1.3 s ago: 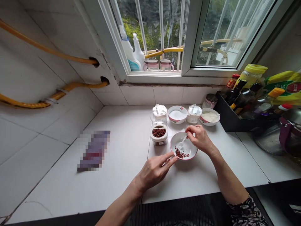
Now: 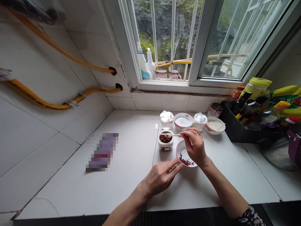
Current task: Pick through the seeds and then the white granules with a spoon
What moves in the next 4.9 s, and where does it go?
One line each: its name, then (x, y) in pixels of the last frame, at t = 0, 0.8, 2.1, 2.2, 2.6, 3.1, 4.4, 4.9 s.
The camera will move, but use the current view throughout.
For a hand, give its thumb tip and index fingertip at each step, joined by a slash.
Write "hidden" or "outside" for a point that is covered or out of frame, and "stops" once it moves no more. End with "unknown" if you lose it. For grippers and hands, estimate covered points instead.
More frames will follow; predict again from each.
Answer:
small white plastic spoon: (174, 135) (186, 152) (178, 132) (176, 133) (187, 137) (194, 153) (188, 147) (177, 131)
right hand: (184, 136)/(179, 136) (190, 144)/(187, 147) (187, 130)/(185, 130) (185, 133)/(182, 133) (198, 134)/(193, 135) (195, 145)/(193, 149) (195, 138)/(193, 138) (188, 129)/(186, 129)

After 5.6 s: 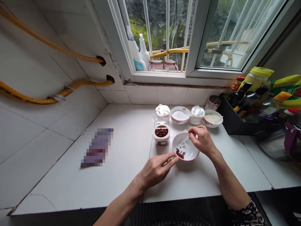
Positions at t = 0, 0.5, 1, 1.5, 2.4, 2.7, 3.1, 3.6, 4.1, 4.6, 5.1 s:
small white plastic spoon: (185, 140) (182, 143) (183, 139) (173, 126) (185, 146) (185, 144) (185, 140) (177, 126) (179, 130) (181, 147) (184, 141)
right hand: (191, 134)/(188, 135) (189, 134)/(187, 135) (189, 130)/(189, 132) (186, 124)/(185, 124) (190, 138)/(186, 141) (190, 135)/(188, 137) (191, 131)/(190, 133) (187, 123)/(186, 123) (190, 128)/(186, 129) (186, 137)/(183, 139) (191, 133)/(188, 133)

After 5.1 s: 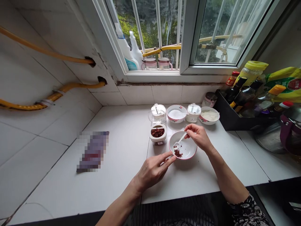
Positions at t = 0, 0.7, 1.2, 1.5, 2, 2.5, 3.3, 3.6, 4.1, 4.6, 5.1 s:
small white plastic spoon: (181, 140) (171, 125) (173, 127) (183, 139) (181, 141) (179, 133) (182, 136) (184, 145) (182, 141) (180, 141) (182, 138)
right hand: (187, 131)/(185, 132) (182, 121)/(180, 122) (184, 127)/(179, 128) (189, 132)/(186, 134) (188, 132)/(185, 133) (186, 126)/(185, 127) (188, 130)/(184, 131) (187, 137)/(184, 141) (187, 132)/(185, 134) (185, 134)/(183, 135) (188, 130)/(187, 130)

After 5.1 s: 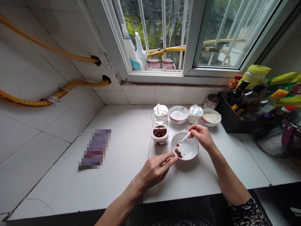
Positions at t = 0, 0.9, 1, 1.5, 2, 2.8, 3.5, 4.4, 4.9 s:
small white plastic spoon: (183, 139) (184, 138) (185, 138) (185, 137) (172, 123) (180, 142) (183, 141) (167, 128) (183, 142)
right hand: (190, 131)/(189, 131) (192, 130)/(190, 130) (192, 130)/(190, 130) (192, 129)/(190, 130) (182, 121)/(180, 120) (186, 135)/(183, 138) (189, 132)/(187, 133) (177, 128)/(172, 129) (190, 135)/(187, 138)

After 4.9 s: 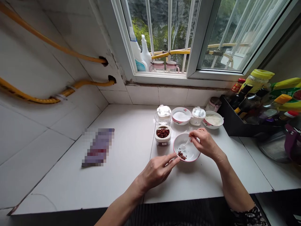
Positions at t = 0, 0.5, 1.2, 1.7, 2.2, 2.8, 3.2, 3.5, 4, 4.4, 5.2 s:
small white plastic spoon: (186, 143) (185, 145) (186, 139) (170, 127) (186, 134) (183, 148) (191, 152) (188, 156) (186, 150) (183, 135) (167, 133)
left hand: (172, 162)/(180, 159) (171, 163)/(180, 159) (171, 162)/(181, 159) (172, 162)/(183, 158) (172, 161)/(181, 156) (177, 161)/(177, 158) (178, 161)/(177, 161) (178, 161)/(177, 161) (176, 160)/(176, 159) stops
right hand: (193, 137)/(190, 140) (189, 136)/(188, 138) (191, 130)/(191, 132) (180, 127)/(177, 128) (196, 132)/(193, 132) (192, 147)/(188, 149) (201, 151)/(197, 155) (198, 153)/(195, 157) (196, 148)/(194, 150) (194, 133)/(193, 134) (181, 135)/(170, 136)

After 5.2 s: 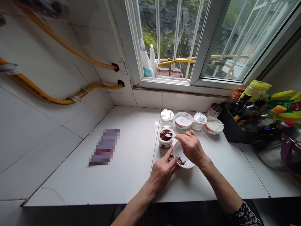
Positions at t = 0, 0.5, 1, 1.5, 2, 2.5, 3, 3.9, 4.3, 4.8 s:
small white plastic spoon: (170, 136) (175, 135) (175, 138) (187, 147) (194, 157) (188, 160) (188, 156) (174, 135) (190, 151) (189, 154)
right hand: (182, 138)/(173, 139) (188, 136)/(181, 137) (187, 137)/(180, 139) (198, 145)/(194, 146) (204, 156)/(200, 158) (196, 157)/(194, 159) (197, 155)/(194, 155) (184, 139)/(177, 137) (201, 154)/(197, 152) (200, 160)/(191, 158)

